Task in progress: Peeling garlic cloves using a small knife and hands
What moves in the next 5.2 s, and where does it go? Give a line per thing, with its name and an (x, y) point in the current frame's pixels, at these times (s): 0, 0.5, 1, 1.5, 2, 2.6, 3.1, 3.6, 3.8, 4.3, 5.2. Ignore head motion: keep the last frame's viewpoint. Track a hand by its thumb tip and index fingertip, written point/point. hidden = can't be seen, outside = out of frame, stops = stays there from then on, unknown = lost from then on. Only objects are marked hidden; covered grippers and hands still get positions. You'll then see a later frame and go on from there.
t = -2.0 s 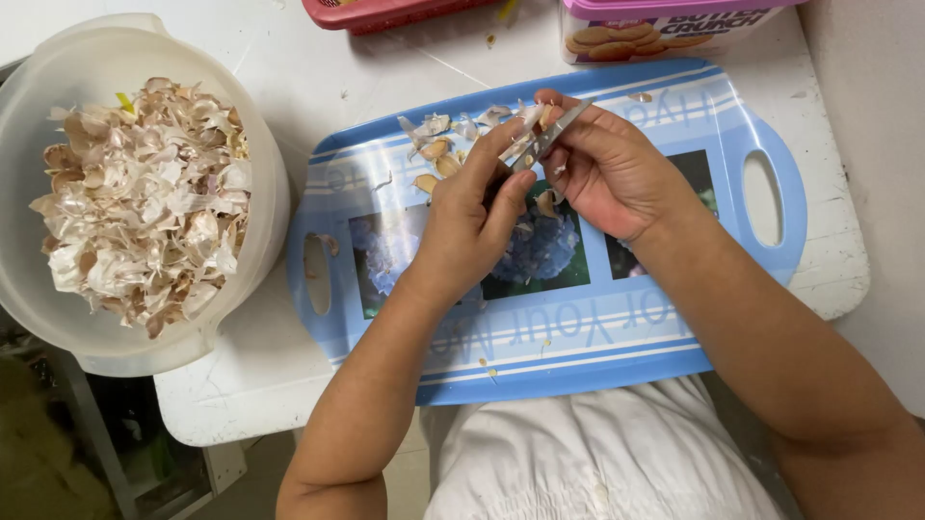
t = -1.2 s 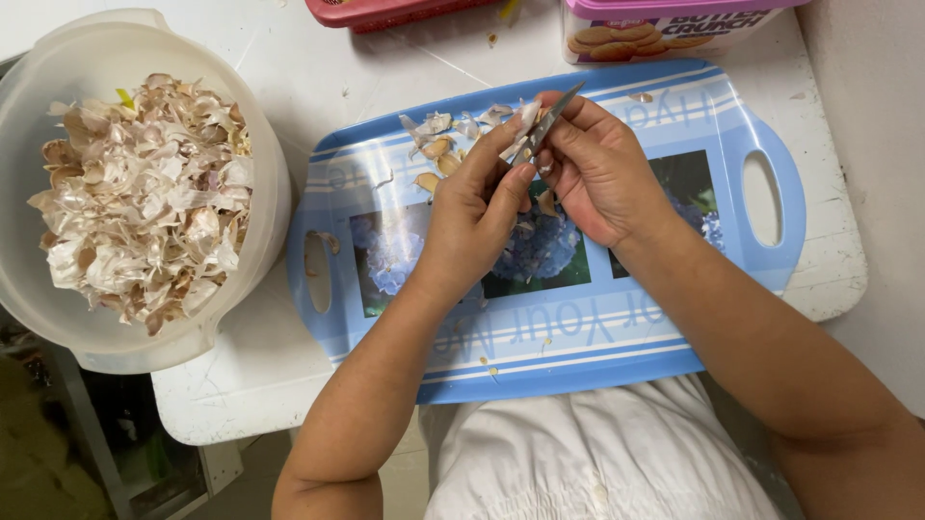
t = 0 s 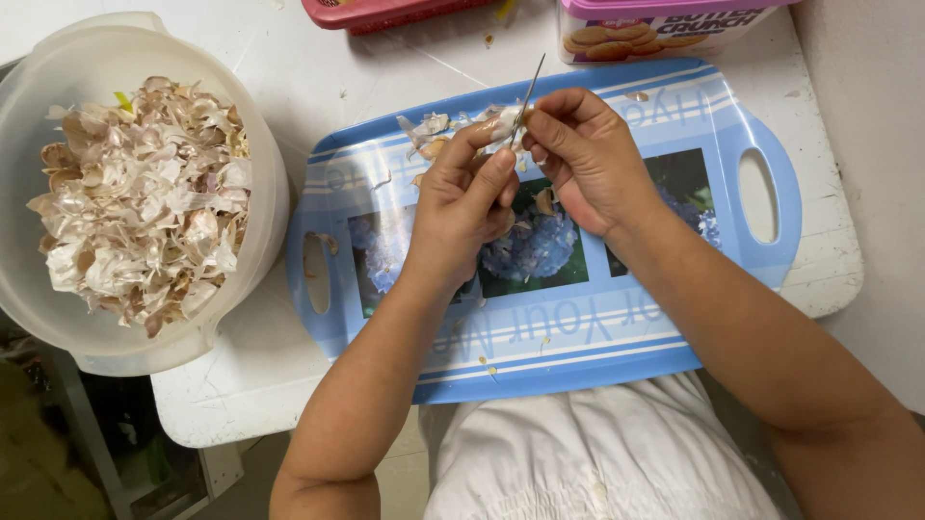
small metal knife: (520, 116) (528, 119) (480, 100) (538, 129) (536, 130) (504, 107) (501, 105) (536, 132) (535, 133) (519, 132) (501, 104)
slender garlic clove: (528, 117) (531, 124) (537, 130) (533, 112) (537, 117) (533, 129) (537, 122) (542, 118) (545, 117) (542, 115) (553, 109)
left hand: (507, 158)/(509, 133) (515, 160)/(518, 138) (479, 139)/(472, 110) (518, 172)/(516, 112) (517, 168)/(521, 109) (491, 153)/(491, 102) (489, 153)/(488, 99) (515, 173)/(521, 123) (516, 173)/(523, 127) (502, 165)/(513, 124) (486, 152)/(488, 107)
right hand: (532, 120)/(546, 107) (540, 124)/(537, 110) (543, 140)/(536, 104) (545, 122)/(531, 85) (541, 120)/(527, 93) (541, 137)/(524, 99) (546, 123)/(536, 107) (544, 126)/(545, 104) (551, 124)/(547, 102) (548, 117)/(542, 95) (556, 116)/(548, 81)

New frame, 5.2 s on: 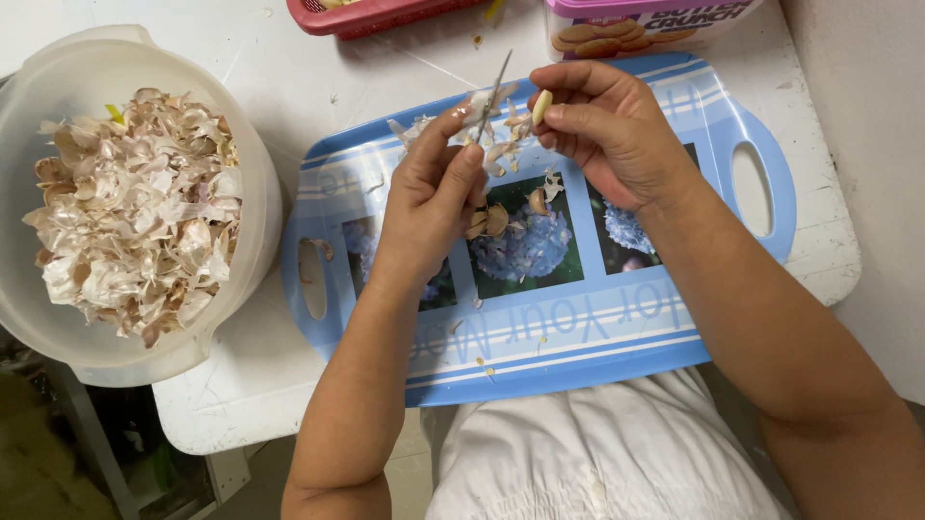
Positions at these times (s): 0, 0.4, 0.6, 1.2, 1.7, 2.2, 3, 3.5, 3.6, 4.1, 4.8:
small metal knife: (488, 104) (493, 117) (497, 123) (498, 118) (517, 124) (518, 126) (505, 119) (497, 116) (496, 110) (486, 114) (517, 125)
curved garlic clove: (536, 201) (536, 201) (536, 201) (519, 118) (516, 114) (516, 111) (505, 113) (498, 116) (498, 118) (532, 91) (523, 123)
left hand: (475, 153)/(476, 108) (474, 152)/(485, 111) (483, 161)/(491, 121) (485, 160)/(487, 119) (501, 168)/(500, 121) (506, 167)/(503, 115) (497, 160)/(497, 124) (490, 157)/(490, 122) (486, 153)/(487, 122) (476, 153)/(477, 115) (500, 166)/(497, 114)
right hand: (544, 115)/(536, 79) (599, 16)/outside (537, 196)/(531, 172) (514, 123)/(506, 105) (513, 124)/(516, 96) (513, 127)/(519, 99) (504, 131)/(512, 110) (499, 134)/(508, 111) (499, 133)/(506, 107) (538, 96)/(530, 72) (515, 131)/(514, 102)

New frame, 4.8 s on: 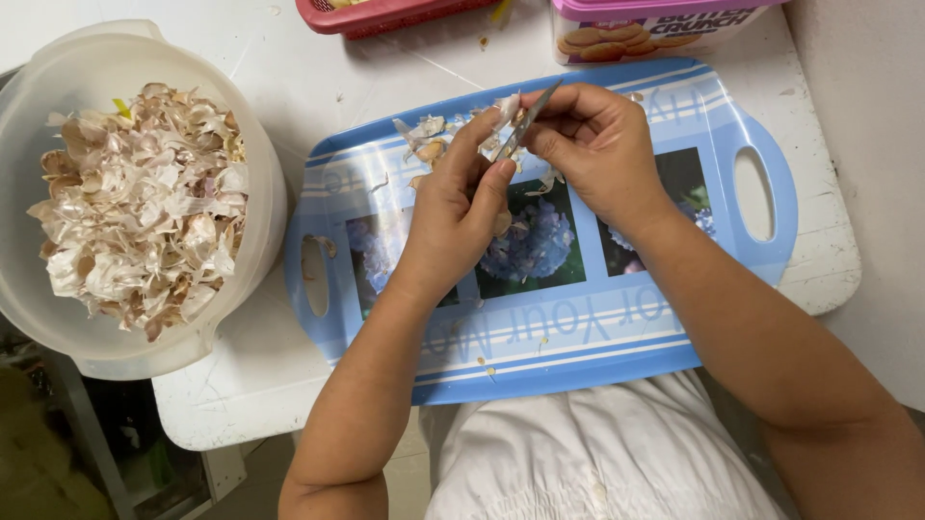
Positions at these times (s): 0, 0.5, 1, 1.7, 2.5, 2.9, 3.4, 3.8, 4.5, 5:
small metal knife: (523, 126) (522, 126) (505, 111) (492, 105) (536, 135) (528, 128) (499, 107) (514, 115) stops
curved garlic clove: (529, 124) (529, 128) (518, 124) (513, 128) (538, 116) (535, 115) (530, 118) (533, 105) (523, 118) (530, 119)
left hand: (506, 166)/(504, 115) (506, 166)/(510, 126) (494, 153)/(497, 126) (483, 147)/(481, 125) (522, 173)/(521, 111) (513, 168)/(514, 120) (489, 156)/(488, 99) (504, 158)/(489, 86) (498, 155)/(498, 104) (495, 158)/(504, 114)
right hand: (521, 132)/(521, 104) (518, 133)/(524, 118) (512, 137)/(523, 98) (524, 127)/(523, 118) (545, 126)/(549, 102) (539, 125)/(546, 109) (542, 122)/(533, 98) (537, 111)/(540, 85) (521, 137)/(531, 105) (532, 123)/(537, 98)

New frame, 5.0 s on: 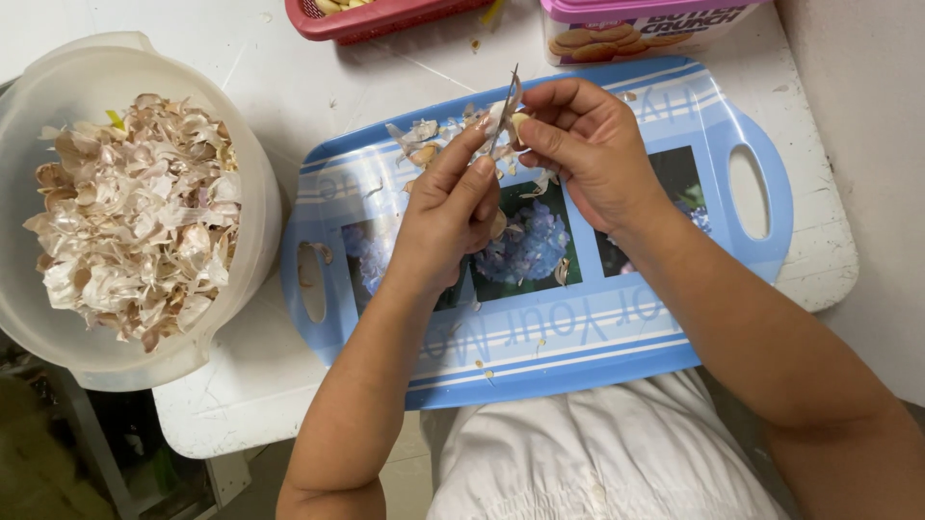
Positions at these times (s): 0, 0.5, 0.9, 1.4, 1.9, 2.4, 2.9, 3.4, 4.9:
small metal knife: (503, 116) (506, 121) (520, 141) (526, 159) (526, 141) (527, 141) (526, 141) (485, 115) (423, 112)
curved garlic clove: (520, 124) (522, 121) (536, 110) (550, 95) (535, 105) (535, 112) (536, 113) (529, 126) hidden
left hand: (486, 164)/(495, 120) (489, 166)/(498, 120) (504, 178)/(514, 131) (503, 192)/(520, 161) (504, 182)/(504, 118) (506, 181)/(512, 120) (505, 181)/(511, 119) (473, 161)/(475, 107) (417, 146)/(419, 108)
right hand: (522, 128)/(527, 102) (525, 128)/(526, 102) (535, 106)/(535, 96) (558, 89)/(549, 69) (542, 105)/(539, 83) (536, 111)/(536, 97) (536, 113)/(539, 100) (538, 125)/(525, 103) (479, 155)/(469, 138)

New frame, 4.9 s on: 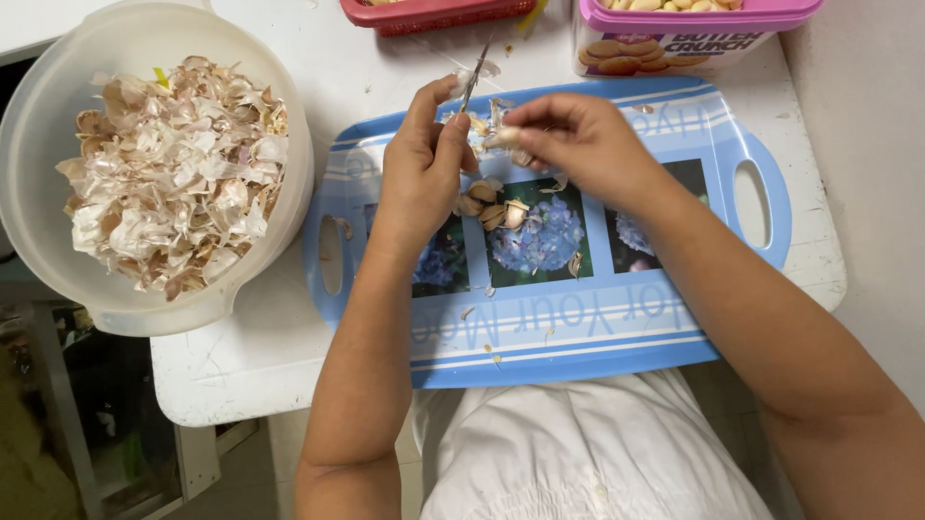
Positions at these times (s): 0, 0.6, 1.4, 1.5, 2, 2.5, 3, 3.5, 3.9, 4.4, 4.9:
small metal knife: (470, 90) (539, 107) (559, 123) (559, 125) (559, 122) (501, 77) (566, 119) (564, 116) (562, 117) (559, 117) (553, 112)
plump garlic clove: (504, 137) (541, 117) (559, 117) (560, 116) (553, 118) (540, 120) (563, 98) (566, 101) (561, 108) (554, 117) (551, 123)
left hand: (462, 120)/(465, 87) (521, 147)/(526, 104) (536, 159)/(544, 105) (536, 160)/(545, 108) (533, 153)/(548, 106) (491, 119)/(491, 84) (543, 158)/(540, 104) (542, 154)/(549, 101) (540, 156)/(541, 109) (539, 151)/(542, 114) (532, 146)/(536, 121)
right hand: (514, 138)/(504, 122) (552, 119)/(544, 93) (558, 115)/(545, 92) (561, 111)/(544, 97) (558, 121)/(544, 105) (547, 127)/(533, 91) (567, 107)/(564, 71) (569, 106)/(567, 80) (561, 115)/(561, 92) (554, 119)/(553, 99) (546, 121)/(549, 104)

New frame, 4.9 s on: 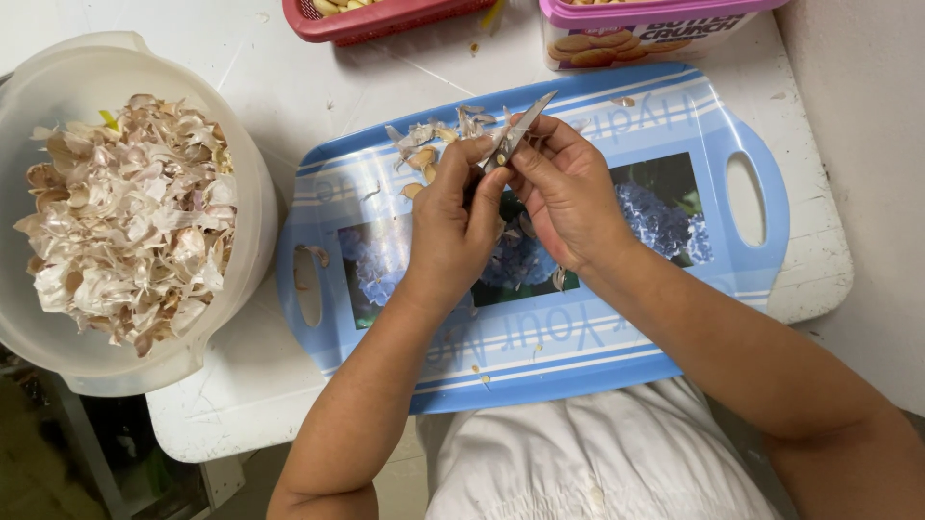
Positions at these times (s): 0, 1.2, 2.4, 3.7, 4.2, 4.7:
small metal knife: (515, 134) (462, 110) (509, 143) (511, 142) (497, 127) (509, 131)
left hand: (495, 172)/(497, 145) (454, 155)/(449, 122) (492, 182)/(496, 136) (494, 181)/(501, 137) (483, 171)/(492, 132) (495, 178)/(496, 131)
right hand: (511, 140)/(514, 119) (518, 157)/(503, 113) (511, 149)/(515, 129) (513, 145)/(528, 129) (514, 147)/(526, 124) (522, 146)/(532, 111)

